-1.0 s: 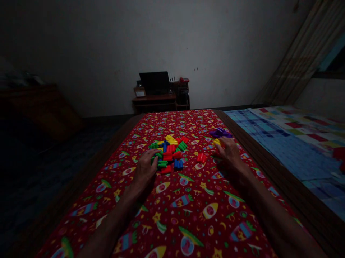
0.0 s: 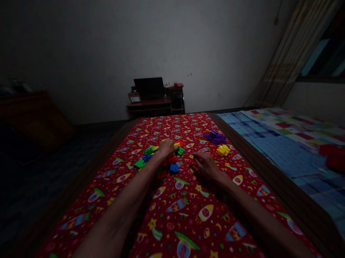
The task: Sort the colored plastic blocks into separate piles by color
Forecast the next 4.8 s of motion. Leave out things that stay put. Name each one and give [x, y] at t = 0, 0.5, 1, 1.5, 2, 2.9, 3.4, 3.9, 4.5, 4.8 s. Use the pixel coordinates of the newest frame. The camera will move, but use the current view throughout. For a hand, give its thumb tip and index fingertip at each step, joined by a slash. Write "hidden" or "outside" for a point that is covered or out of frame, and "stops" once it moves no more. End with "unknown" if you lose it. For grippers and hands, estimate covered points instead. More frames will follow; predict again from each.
yellow plastic block: [177, 145] [204, 147] [222, 149] hidden hidden hidden hidden hidden hidden hidden
yellow plastic block: [155, 148] [155, 148] [176, 149] [199, 150] [229, 150] hidden hidden hidden hidden hidden
yellow plastic block: hidden hidden hidden [158, 148] [158, 148] [158, 148] [158, 148] [161, 146] [191, 149] [197, 148]
left hand: [177, 148]/[174, 149] [180, 146]/[181, 146] [168, 147]/[168, 144] [195, 150]/[196, 149] [165, 141]/[165, 138] [205, 147]/[203, 141] [181, 151]/[183, 148] [161, 147]/[163, 147] [198, 151]/[195, 151] [199, 152]/[200, 159]
right hand: [196, 159]/[190, 156] [206, 149]/[205, 150] [220, 143]/[217, 145] [198, 152]/[194, 146] [234, 148]/[234, 148] [206, 148]/[203, 145] [216, 148]/[215, 145] [216, 140]/[214, 142] [195, 156]/[191, 149] [200, 151]/[199, 152]

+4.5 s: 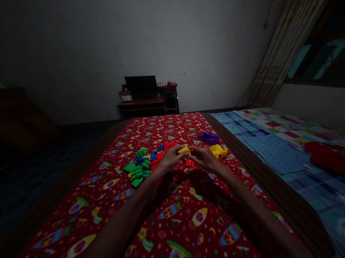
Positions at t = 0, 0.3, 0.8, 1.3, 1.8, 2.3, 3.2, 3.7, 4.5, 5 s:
yellow plastic block: [184, 151] [190, 151] [221, 151] hidden hidden hidden hidden hidden hidden hidden
yellow plastic block: [147, 157] [147, 157] [148, 157] [149, 157] [186, 154] [218, 148] hidden hidden hidden hidden
yellow plastic block: hidden hidden hidden hidden hidden hidden [149, 158] [153, 156] [159, 159] [178, 157]
blue plastic block: hidden hidden hidden hidden hidden hidden hidden [158, 156] [155, 154] [172, 153]
left hand: [191, 153]/[188, 153] [192, 154]/[193, 161] [146, 154]/[148, 150] [152, 159]/[149, 163] [186, 156]/[185, 154] [156, 148]/[156, 146] [145, 161]/[145, 161] [150, 158]/[154, 153] [156, 160]/[158, 151] [175, 153]/[171, 149]
right hand: [188, 158]/[184, 150] [193, 153]/[192, 154] [226, 153]/[225, 153] [221, 143]/[220, 145] [192, 152]/[187, 148] [219, 145]/[217, 147] [212, 144]/[208, 144] [203, 152]/[199, 152] [182, 173]/[180, 174] [178, 161]/[184, 170]

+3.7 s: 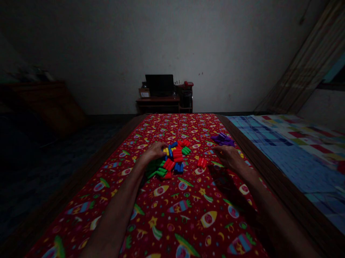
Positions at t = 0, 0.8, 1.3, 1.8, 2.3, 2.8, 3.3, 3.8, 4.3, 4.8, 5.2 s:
yellow plastic block: [166, 151] [172, 155] [192, 155] [230, 150] hidden hidden hidden hidden hidden hidden hidden
yellow plastic block: hidden hidden hidden hidden hidden hidden [151, 162] [187, 165] [234, 153] hidden hidden
yellow plastic block: hidden hidden hidden [174, 150] [174, 150] [174, 150] [174, 150] [174, 150] [174, 147] [175, 144] [196, 156]
blue plastic block: [170, 151] [168, 150] [186, 151] [177, 178] stops
left hand: [164, 152]/[167, 148] [169, 155]/[172, 147] [189, 150]/[185, 146] [168, 150]/[167, 149] [169, 148]/[169, 149] [151, 158]/[151, 157] [152, 166]/[152, 163] [183, 167]/[185, 161] [178, 152]/[177, 152] [178, 146]/[177, 138] [197, 160]/[200, 148]
right hand: [217, 153]/[212, 153] [194, 172]/[191, 172] [192, 159]/[196, 168] [229, 151]/[235, 157] [241, 162]/[241, 165] [234, 145]/[234, 151] [211, 158]/[214, 164] [190, 167]/[188, 164] [236, 155]/[235, 155] unknown

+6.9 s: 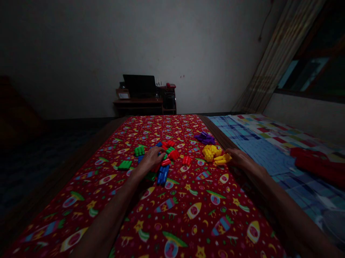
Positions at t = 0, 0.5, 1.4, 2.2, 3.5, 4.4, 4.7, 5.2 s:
red plastic block: hidden hidden [169, 144] [169, 144] [161, 145] [176, 138] [181, 135] [181, 135]
red plastic block: hidden hidden hidden hidden [158, 149] [158, 149] [156, 149] [178, 137]
left hand: [164, 153]/[165, 153] [164, 154]/[165, 153] [163, 154]/[165, 153] [161, 173]/[168, 163] [133, 156]/[137, 154] [130, 158]/[135, 158] stops
right hand: [230, 161]/[224, 155] [227, 158]/[225, 158] [226, 155]/[223, 154] [194, 160]/[189, 158] [163, 149]/[159, 144] [177, 134]/[177, 133] [155, 151]/[154, 148] [178, 136]/[177, 132]

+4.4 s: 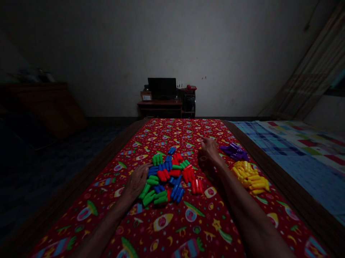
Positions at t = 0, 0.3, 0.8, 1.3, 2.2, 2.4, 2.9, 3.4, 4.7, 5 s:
red plastic block: [178, 158] [176, 159] [201, 147] [201, 149] hidden hidden hidden hidden hidden hidden
red plastic block: [175, 173] [175, 173] [175, 173] [173, 174] [204, 146] hidden hidden hidden hidden hidden
red plastic block: [163, 176] [163, 176] [163, 176] [163, 176] [208, 145] [208, 147] [210, 150] hidden hidden hidden
red plastic block: hidden hidden hidden hidden [180, 170] [180, 170] [180, 169] hidden [205, 149] hidden
right hand: [201, 143]/[199, 141] [175, 161]/[173, 156] [201, 145]/[199, 140] [169, 171]/[166, 165] [206, 149]/[207, 146] [204, 151]/[205, 147] [177, 167]/[176, 160] [197, 148]/[193, 148] [190, 169]/[189, 168] [193, 167]/[192, 170]

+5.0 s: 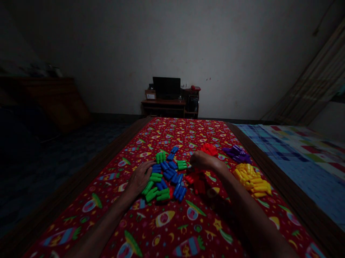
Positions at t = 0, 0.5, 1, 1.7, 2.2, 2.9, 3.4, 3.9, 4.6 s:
red plastic block: [195, 167] hidden hidden [210, 152] hidden hidden hidden hidden hidden
red plastic block: [190, 178] [190, 178] [190, 178] [199, 165] [209, 149] [210, 151] hidden hidden hidden
red plastic block: [200, 186] [200, 186] [200, 186] [200, 186] [200, 186] [204, 166] [208, 149] [209, 152] hidden
red plastic block: [171, 193] [171, 193] [171, 193] [171, 193] [171, 193] [171, 193] [171, 193] [171, 193] [211, 147]
right hand: [195, 167]/[194, 170] [200, 151]/[195, 149] [205, 153]/[197, 149] [195, 171]/[194, 165] [209, 146]/[208, 144] [202, 171]/[199, 163] [207, 151]/[205, 143] [183, 172]/[179, 170] [196, 154]/[193, 150]

